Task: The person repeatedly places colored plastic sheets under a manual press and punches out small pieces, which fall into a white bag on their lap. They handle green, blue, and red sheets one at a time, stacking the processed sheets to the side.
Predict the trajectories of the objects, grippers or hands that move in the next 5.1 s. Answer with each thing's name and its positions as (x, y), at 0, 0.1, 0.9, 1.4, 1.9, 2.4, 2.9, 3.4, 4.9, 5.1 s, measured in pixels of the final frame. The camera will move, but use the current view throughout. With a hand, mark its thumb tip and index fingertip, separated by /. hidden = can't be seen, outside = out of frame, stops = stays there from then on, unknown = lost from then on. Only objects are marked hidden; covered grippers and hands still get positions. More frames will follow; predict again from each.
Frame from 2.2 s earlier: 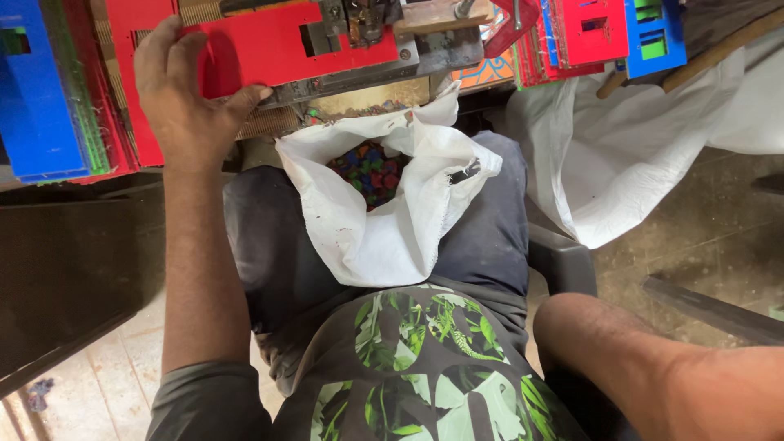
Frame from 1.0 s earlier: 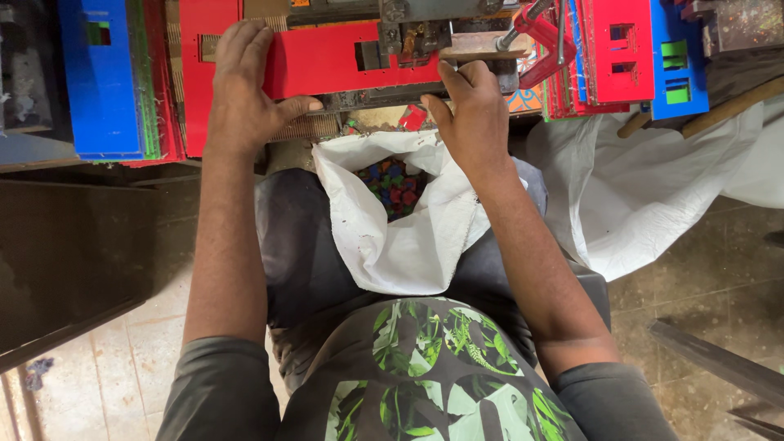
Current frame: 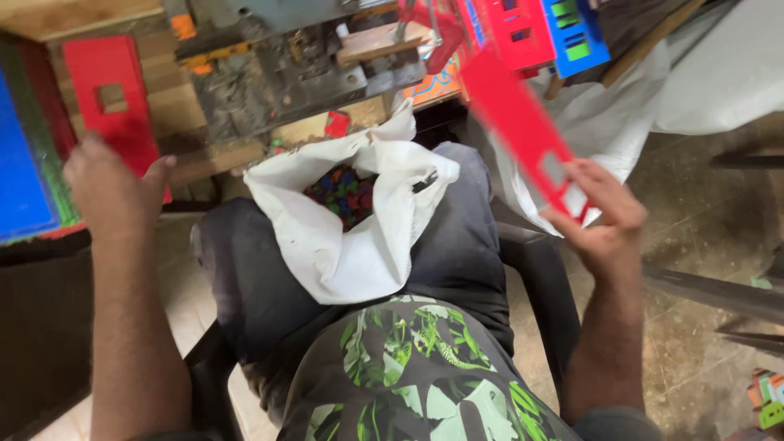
red plastic sheet: (521, 129) (583, 118) (539, 50) (520, 6) (528, 16) stops
red plastic sheet: (116, 113) (116, 113) (124, 117) (164, 151) (190, 107) (217, 87) (245, 70) (247, 74) (234, 81) (232, 80)
left hand: (171, 162)/(95, 131) (174, 162)/(103, 143) (153, 183)/(81, 173) (169, 227)/(120, 171) (169, 155)/(145, 102) (190, 136)/(172, 106) (210, 126)/(178, 107) (213, 130)/(181, 116) (161, 98)/(168, 104) (163, 99)/(171, 107)
right hand: (540, 210)/(570, 161) (580, 188)/(621, 158) (539, 133)/(578, 106) (507, 59)/(532, 38) (310, 138)/(295, 98) (334, 128)/(335, 81) (355, 121)/(359, 67) stops

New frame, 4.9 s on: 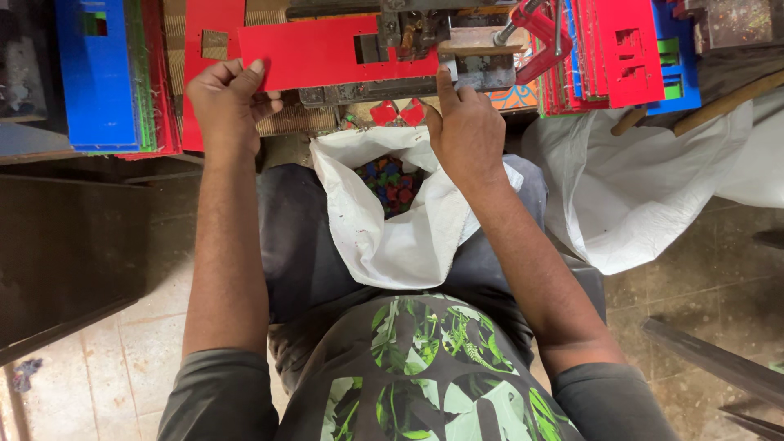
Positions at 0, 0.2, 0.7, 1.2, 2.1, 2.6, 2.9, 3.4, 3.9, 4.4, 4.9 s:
red plastic sheet: (337, 53) (335, 52) (329, 148) (675, 52) (629, 55) stops
red plastic sheet: (208, 59) (208, 59) (208, 59) (208, 59) (237, 143) (315, 80) (317, 78) (311, 64) (346, 55) (349, 49) (343, 51)
left hand: (257, 57)/(262, 64) (259, 58)/(264, 67) (251, 138)/(252, 127) (217, 94)/(161, 66) (221, 203)/(171, 157) (274, 123)/(258, 66) (272, 111)/(259, 55) (280, 103)/(247, 66) (324, 89)/(288, 58) (321, 93)/(286, 60) (317, 91)/(280, 60)
right hand: (426, 112)/(443, 68) (427, 111)/(444, 68) (399, 221)/(418, 133) (615, 128)/(683, 82) (437, 169)/(447, 133) (383, 133)/(383, 100) (380, 136)/(384, 96) (380, 129)/(388, 85) (413, 119)/(425, 75) (416, 117)/(431, 70) (414, 116)/(428, 68)

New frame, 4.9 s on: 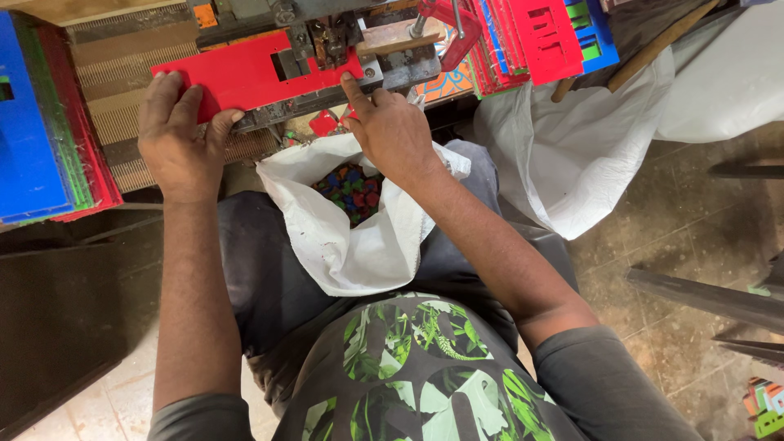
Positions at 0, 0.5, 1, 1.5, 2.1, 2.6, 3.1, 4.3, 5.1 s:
red plastic sheet: (255, 74) (253, 75) (251, 78) (250, 79) (285, 216) (580, 46) (505, 33) stops
blue plastic sheet: (24, 125) (24, 125) (24, 125) (24, 125) (24, 125) (22, 111) (145, 134) (209, 100) (244, 90)
left hand: (240, 118)/(193, 94) (236, 110)/(168, 77) (179, 94)/(191, 98) (177, 90)/(192, 98) (217, 206)/(237, 205) (76, 165)/(7, 162) (148, 217)/(76, 168) (187, 152)/(153, 99) (237, 132)/(198, 96)
right hand: (344, 125)/(346, 75) (343, 126)/(344, 76) (340, 124)/(341, 77) (340, 121)/(342, 79) (351, 255)/(333, 189) (557, 118)/(596, 89) (508, 58)/(532, 36) (306, 159)/(300, 101) (344, 143)/(345, 87)

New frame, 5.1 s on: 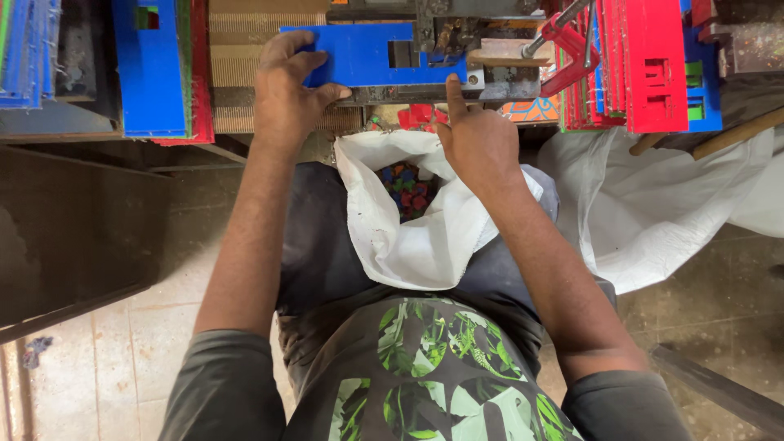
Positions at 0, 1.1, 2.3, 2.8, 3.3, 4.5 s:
blue plastic sheet: (371, 55) (380, 52) (382, 52) (378, 66) (455, 171) (668, 65)
blue plastic sheet: (149, 59) (149, 59) (149, 59) (149, 59) (149, 59) (330, 75)
left hand: (346, 94)/(324, 51) (353, 94)/(315, 35) (356, 98)/(320, 19) (348, 111)/(318, 30) (339, 144)/(310, 82) (284, 123)/(270, 71)
right hand: (437, 129)/(456, 76) (441, 130)/(465, 74) (435, 122)/(460, 73) (434, 130)/(455, 79) (484, 231)/(504, 163) (412, 127)/(415, 88)

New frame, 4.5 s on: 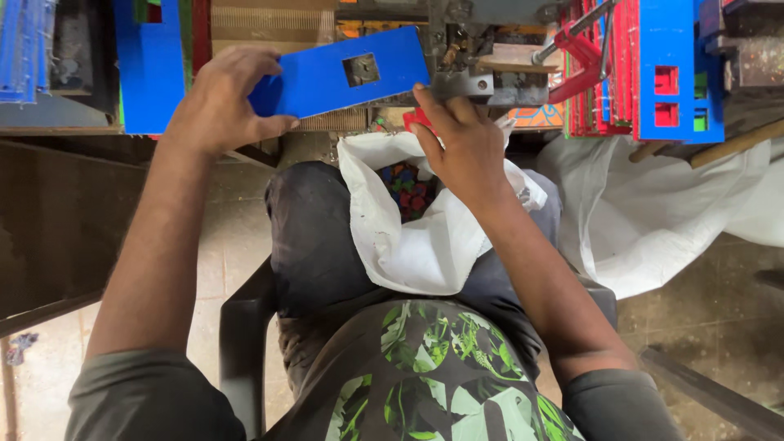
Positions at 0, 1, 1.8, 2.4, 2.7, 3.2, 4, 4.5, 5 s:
blue plastic sheet: (337, 74) (349, 61) (388, 53) (393, 56) (394, 59) (394, 59) (393, 56) (382, 88) (517, 191)
left hand: (288, 121)/(277, 69) (294, 98)/(293, 47) (342, 91)/(302, 36) (354, 86)/(299, 34) (358, 89)/(300, 37) (354, 102)/(319, 16) (350, 108)/(333, 14) (342, 134)/(330, 50) (299, 120)/(247, 57)
right hand: (415, 128)/(419, 89) (415, 134)/(420, 91) (453, 133)/(468, 86) (458, 135)/(476, 87) (460, 136)/(477, 88) (450, 136)/(466, 86) (446, 131)/(463, 87) (425, 172)/(446, 104) (530, 262)/(555, 203)

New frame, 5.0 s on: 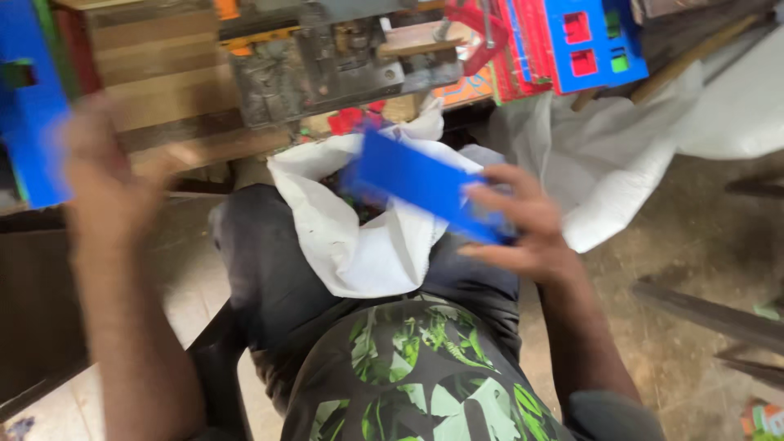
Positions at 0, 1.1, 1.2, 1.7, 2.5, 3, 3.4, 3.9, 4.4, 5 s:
blue plastic sheet: (431, 186) (559, 37) stops
blue plastic sheet: (27, 104) (218, 119) (213, 107) (232, 86) (255, 77) (274, 68) (276, 70) (275, 70) (273, 72) (268, 74)
left hand: (197, 160)/(120, 107) (194, 178)/(164, 114) (194, 162)/(174, 99) (202, 133)/(190, 77) (227, 126)/(216, 81) (248, 121)/(214, 74) (256, 115)/(181, 55) (256, 113)/(183, 60) (243, 102)/(176, 55) (196, 79)/(191, 73)
right hand: (468, 251)/(475, 187) (327, 166)/(318, 125) (321, 151)/(312, 107) (334, 147)/(326, 99) (347, 138)/(346, 88) (371, 135)/(369, 78) stops

